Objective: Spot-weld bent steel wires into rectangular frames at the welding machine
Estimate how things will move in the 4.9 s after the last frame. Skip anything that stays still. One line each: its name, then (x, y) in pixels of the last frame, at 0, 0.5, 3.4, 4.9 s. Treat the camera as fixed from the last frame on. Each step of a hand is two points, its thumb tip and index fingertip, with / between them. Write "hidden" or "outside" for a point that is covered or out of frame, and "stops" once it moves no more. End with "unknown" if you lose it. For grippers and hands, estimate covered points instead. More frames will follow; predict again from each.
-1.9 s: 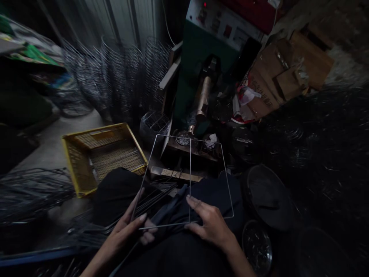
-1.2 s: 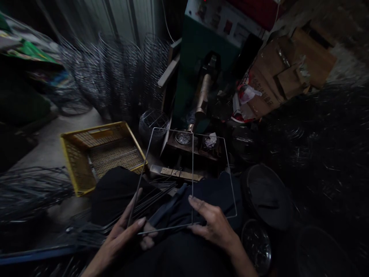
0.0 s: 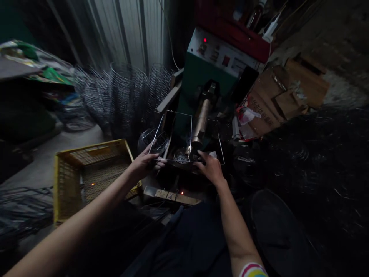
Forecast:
rectangular steel wire frame: (188, 138) (187, 136) hidden (182, 172)
right hand: (195, 163)/(196, 151) (193, 160)/(195, 150) (232, 209)/(229, 214) (187, 173)/(186, 179)

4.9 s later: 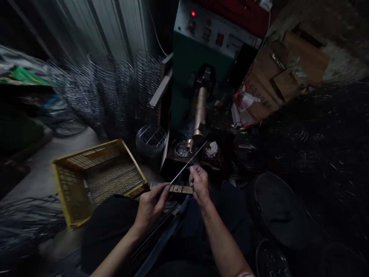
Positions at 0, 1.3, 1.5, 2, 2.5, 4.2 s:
rectangular steel wire frame: (186, 166) (184, 163) (183, 160) (182, 161) (189, 155) (23, 191)
left hand: (169, 187)/(172, 185) (173, 177)/(175, 176) (173, 176)/(176, 174) (174, 174)/(177, 176) (176, 163)/(178, 168) (32, 202)/(35, 201)
right hand: (191, 167)/(191, 172) (191, 158)/(192, 162) (192, 157)/(193, 162) (192, 156)/(193, 161) (196, 154)/(198, 159) (179, 220)/(179, 223)

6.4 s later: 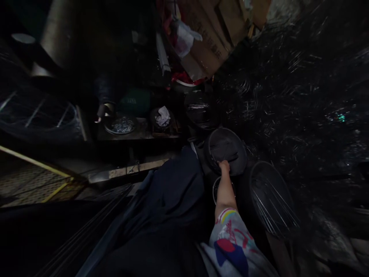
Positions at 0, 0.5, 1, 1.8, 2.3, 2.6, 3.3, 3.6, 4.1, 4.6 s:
rectangular steel wire frame: hidden hidden (126, 208) (80, 220) (89, 213) (110, 202) (106, 196) (110, 197) stops
straight steel cross wire: hidden hidden hidden (139, 179) (147, 174) (96, 205) (119, 188) (122, 189) (122, 188) (121, 186)

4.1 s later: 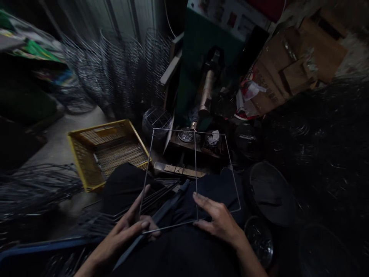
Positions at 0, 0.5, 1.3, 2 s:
rectangular steel wire frame: (190, 176) (191, 175) (192, 134) (188, 110)
straight steel cross wire: (196, 175) (196, 173) (197, 134) (193, 109)
left hand: (149, 216)/(145, 191) (150, 214)/(145, 190) (161, 159)/(157, 143) (163, 126)/(159, 112)
right hand: (197, 226)/(193, 195) (197, 224)/(193, 194) (193, 166)/(194, 147) (198, 133)/(200, 121)

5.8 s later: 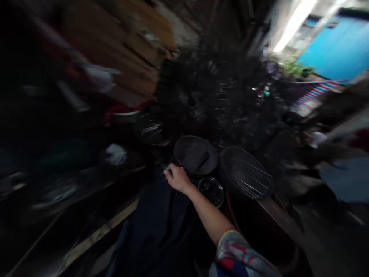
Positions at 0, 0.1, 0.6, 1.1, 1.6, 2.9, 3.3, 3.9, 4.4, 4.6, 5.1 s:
rectangular steel wire frame: hidden hidden (18, 228) (26, 226) (4, 230) outside outside outside outside outside hidden
small metal pin: (166, 171) (131, 183) (51, 216) (62, 202) (37, 217) outside outside (8, 197) hidden hidden hidden
right hand: (165, 172)/(165, 172) (135, 181)/(136, 184) (42, 220)/(54, 223) (66, 196)/(74, 200) (27, 219)/(48, 220) outside/(17, 215) outside/(15, 209) outside/(25, 201) outside/(23, 198) (6, 213)/(30, 217) outside

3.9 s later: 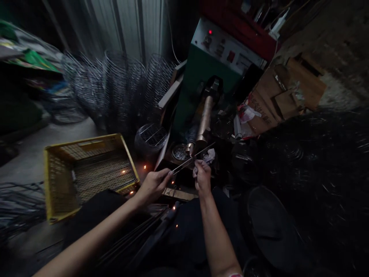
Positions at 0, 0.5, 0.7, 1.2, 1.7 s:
rectangular steel wire frame: (190, 160) (188, 162) (187, 168) (119, 176) (23, 162)
left hand: (173, 175)/(168, 183) (172, 164)/(169, 171) (173, 163)/(169, 170) (107, 181)/(100, 186) (11, 173)/(28, 176)
right hand: (195, 160)/(196, 165) (197, 158)/(196, 163) (192, 166)/(191, 173) (158, 238)/(155, 239) (156, 233)/(155, 237)

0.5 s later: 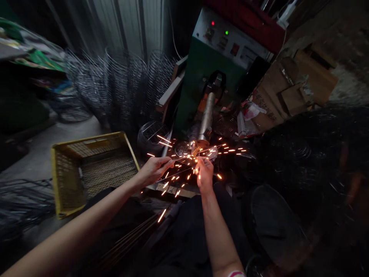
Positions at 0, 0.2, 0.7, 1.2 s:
rectangular steel wire frame: (190, 160) (189, 166) (122, 174) (30, 160)
left hand: (174, 162)/(171, 170) (175, 162)/(171, 169) (109, 179)/(103, 184) (18, 171)/(35, 173)
right hand: (199, 156)/(198, 161) (195, 165)/(193, 171) (161, 236)/(158, 236) (159, 231)/(158, 235)

